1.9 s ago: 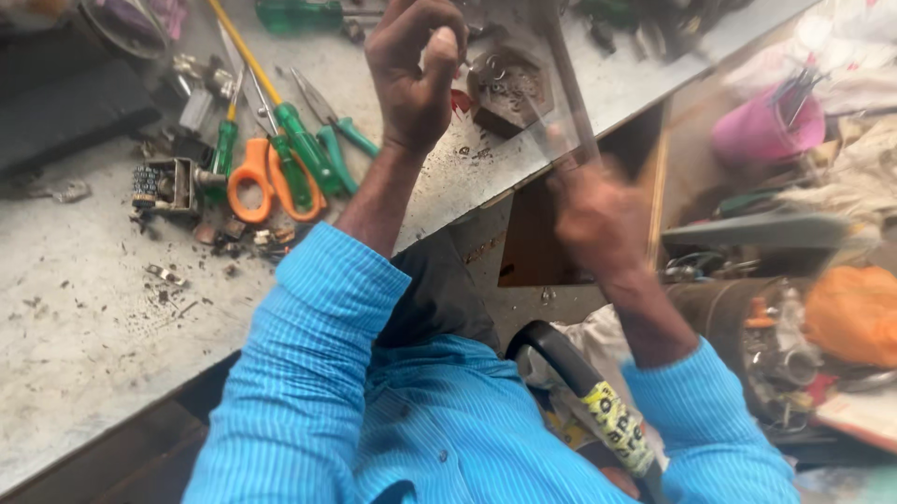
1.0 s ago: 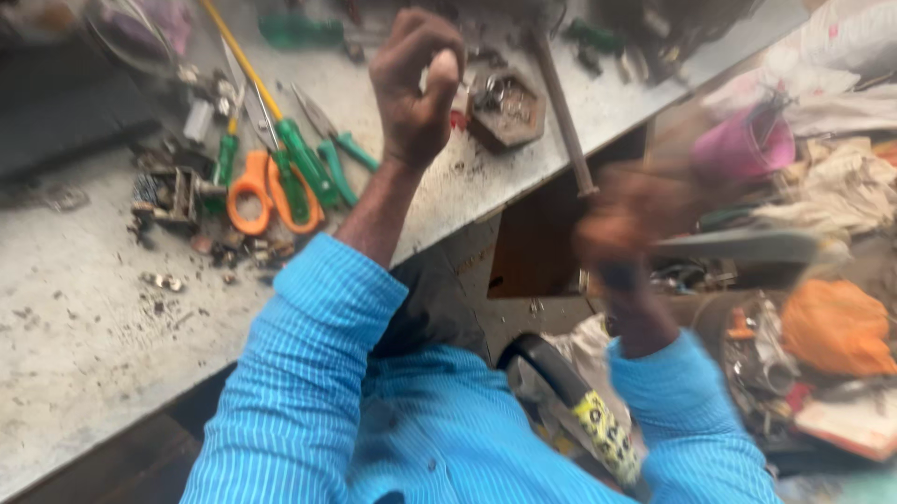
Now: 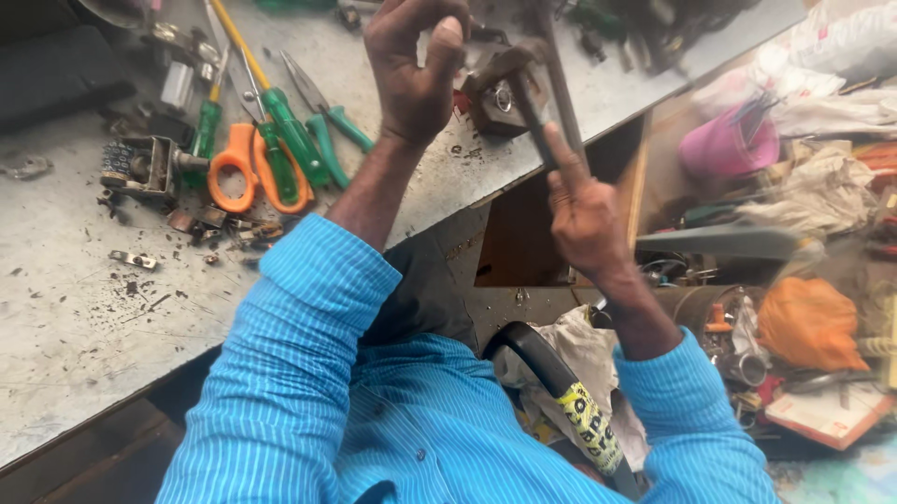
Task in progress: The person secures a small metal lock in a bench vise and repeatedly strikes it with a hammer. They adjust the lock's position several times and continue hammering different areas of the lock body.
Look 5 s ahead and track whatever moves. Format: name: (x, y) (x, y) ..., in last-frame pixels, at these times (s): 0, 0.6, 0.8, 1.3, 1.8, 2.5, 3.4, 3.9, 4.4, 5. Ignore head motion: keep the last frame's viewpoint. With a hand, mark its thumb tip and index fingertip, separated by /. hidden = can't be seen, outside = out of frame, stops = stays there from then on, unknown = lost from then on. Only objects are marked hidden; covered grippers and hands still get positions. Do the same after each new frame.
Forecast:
claw hammer with dark handle: (534, 123) (689, 164) (579, 148) (521, 147) (593, 73) (590, 70) (594, 87) stops
pliers with red and yellow handles: (460, 98) (461, 99) (461, 101) (462, 90) (431, 60) (492, 121) (451, 203) (431, 204) (432, 229) (396, 283)
black-headed key with ring: (499, 95) (495, 89) (493, 90) (492, 81) (490, 72) (547, 95) (492, 177) (481, 180) (470, 199) (434, 206)
left hand: (454, 23)/(460, 33) (453, 29)/(460, 35) (456, 27)/(465, 33) (451, 22)/(458, 21) outside/(423, 11) (493, 119)/(506, 106) (400, 231)/(421, 225) (417, 212)/(413, 199) (411, 230)/(409, 221) (406, 345)/(391, 317)
right hand: (577, 181)/(587, 129) (661, 193)/(694, 136) (573, 184)/(579, 129) (554, 202)/(558, 154) (605, 122)/(620, 111) (580, 100)/(582, 83) (478, 193)/(447, 185) (448, 182)/(468, 148) (449, 212)/(458, 183) (448, 209)/(423, 220)

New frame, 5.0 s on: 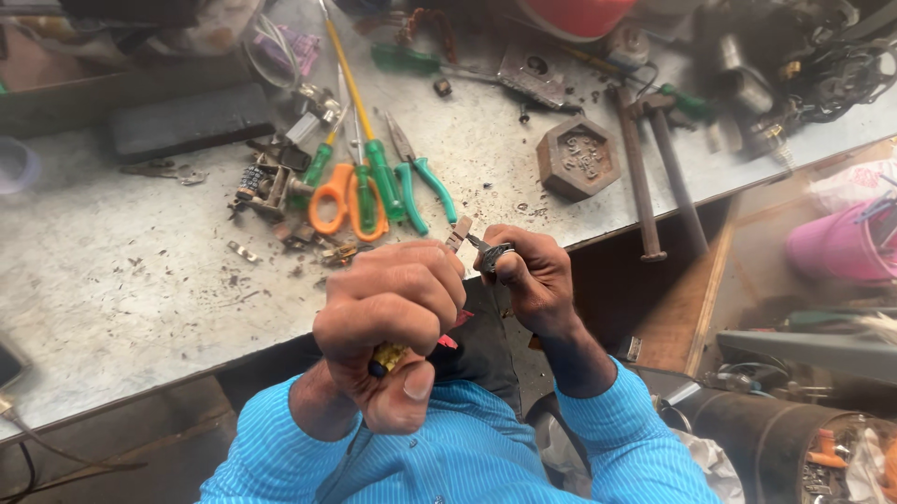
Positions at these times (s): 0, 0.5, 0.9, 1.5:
pliers with red and yellow handles: (437, 315) (398, 319) (379, 278) (479, 165)
black-headed key with ring: (489, 256) (471, 269) (478, 273) (521, 185)
left hand: (433, 371)/(428, 346) (373, 356)/(382, 344) (306, 287)/(322, 277) (449, 55)/(450, 81)
right hand: (506, 263)/(483, 270) (475, 282)/(466, 270) (489, 295)/(483, 224) (603, 162)/(601, 143)

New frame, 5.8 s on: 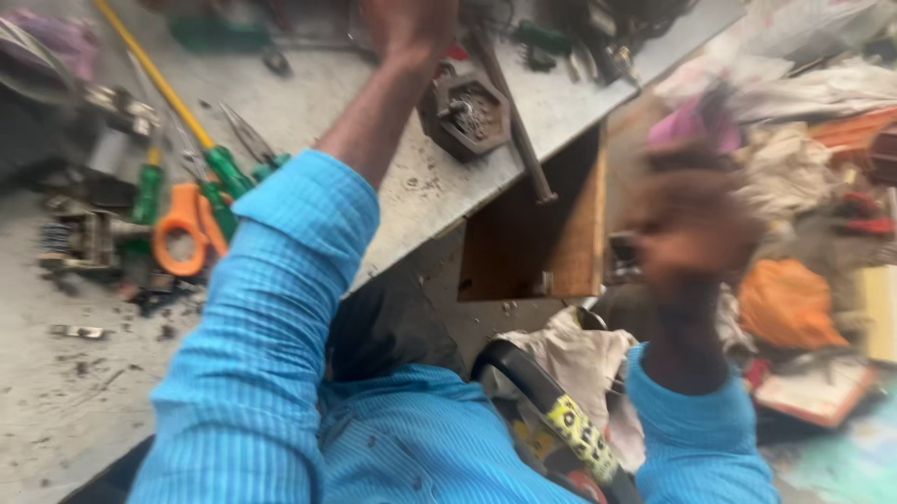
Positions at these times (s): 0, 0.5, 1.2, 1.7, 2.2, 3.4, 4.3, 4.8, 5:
claw hammer with dark handle: (705, 147) (831, 191) (580, 134) (642, 143) (804, 169) (588, 134) (507, 150) (550, 110) (544, 112)
pliers with red and yellow handles: hidden hidden (454, 49) (446, 53) (446, 58) (416, 57) (402, 60) stops
black-headed key with ring: hidden hidden (457, 99) (456, 105) (457, 106) (445, 113) stops
right hand: (636, 212)/(648, 197) (714, 228)/(700, 214) (575, 205)/(568, 202) (613, 198)/(600, 193) (640, 191)/(626, 176) (578, 201)/(579, 190) (527, 196)/(521, 191) (558, 147)/(573, 130) (552, 143)/(564, 128)

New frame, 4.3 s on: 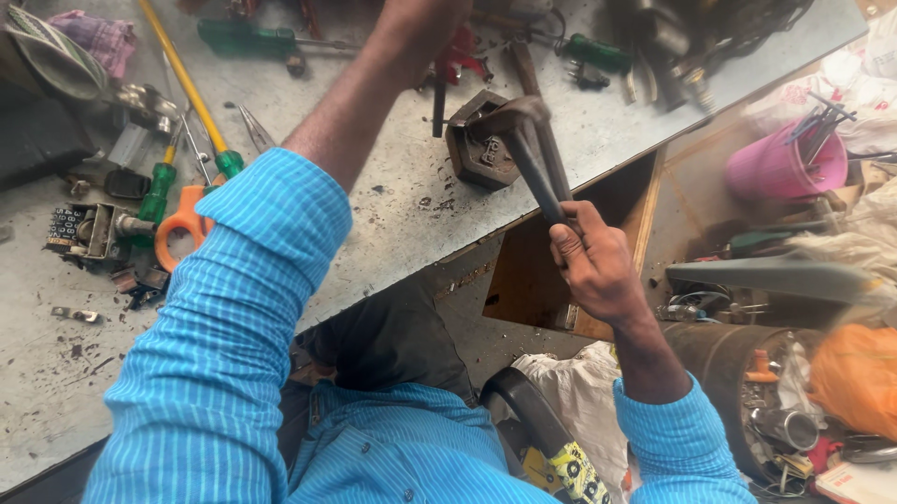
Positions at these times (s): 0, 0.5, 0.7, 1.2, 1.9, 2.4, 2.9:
claw hammer with dark handle: (534, 175) (589, 135) (584, 135) (576, 145) stops
pliers with red and yellow handles: (446, 67) (441, 70) (435, 74) (440, 76) (445, 80) stops
left hand: (472, 15)/(470, 25) (441, 6)/(450, 23) (433, 24)/(437, 33) (432, 21)/(447, 35) outside/(444, 29) (436, 3)/(446, 29) (429, 5)/(443, 38)
right hand: (555, 225)/(550, 217) (599, 174)/(618, 157) (594, 168)/(610, 153) (523, 148)/(519, 121) (496, 128)/(480, 123) (510, 126)/(488, 123) (499, 131)/(486, 126)

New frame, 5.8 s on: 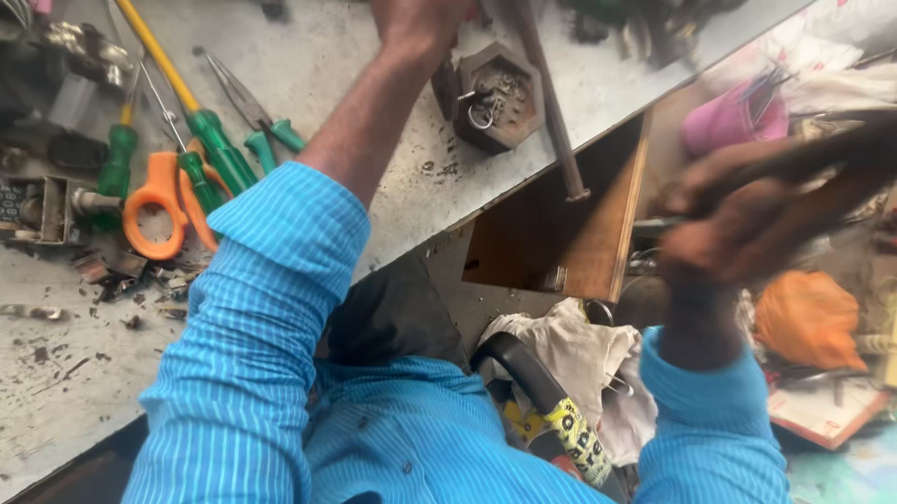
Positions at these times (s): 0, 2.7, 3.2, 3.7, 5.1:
claw hammer with dark handle: (792, 161) (734, 160) (645, 132) (553, 123) hidden
pliers with red and yellow handles: (448, 56) hidden (427, 67) (427, 62) outside
right hand: (625, 200)/(636, 176) (631, 226)/(632, 203) (601, 214)/(648, 156) (560, 189)/(571, 141) (262, 153)/(159, 74)

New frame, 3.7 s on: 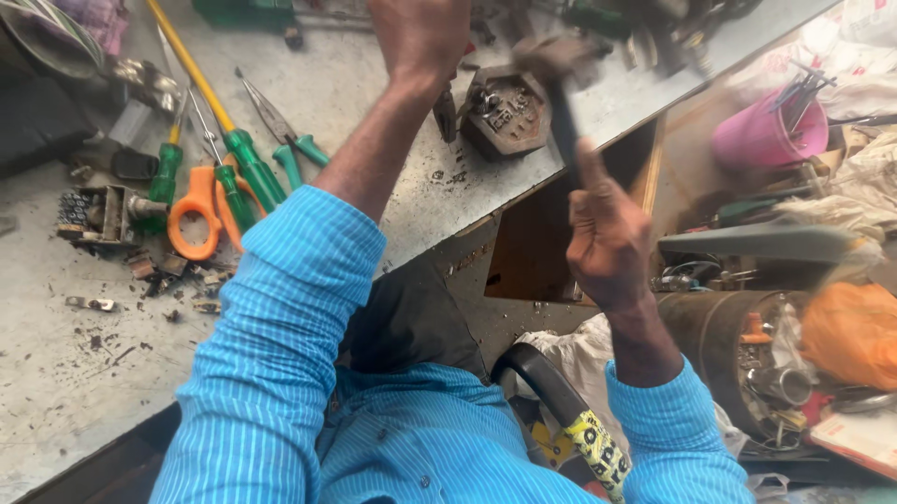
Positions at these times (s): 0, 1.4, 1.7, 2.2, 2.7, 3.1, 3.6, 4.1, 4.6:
claw hammer with dark handle: (566, 133) hidden hidden (584, 84) stops
pliers with red and yellow handles: (446, 81) outside outside outside outside (445, 5) (450, 33) stops
black-headed key with ring: (488, 101) hidden hidden hidden hidden hidden (502, 89) (514, 92) (516, 100)
right hand: (577, 197)/(584, 149) (289, 165)/(202, 97) (21, 296)/outside (41, 293)/outside outside (365, 10)/outside (502, 97)/(496, 67) (499, 97)/(502, 83) (500, 97)/(500, 88)

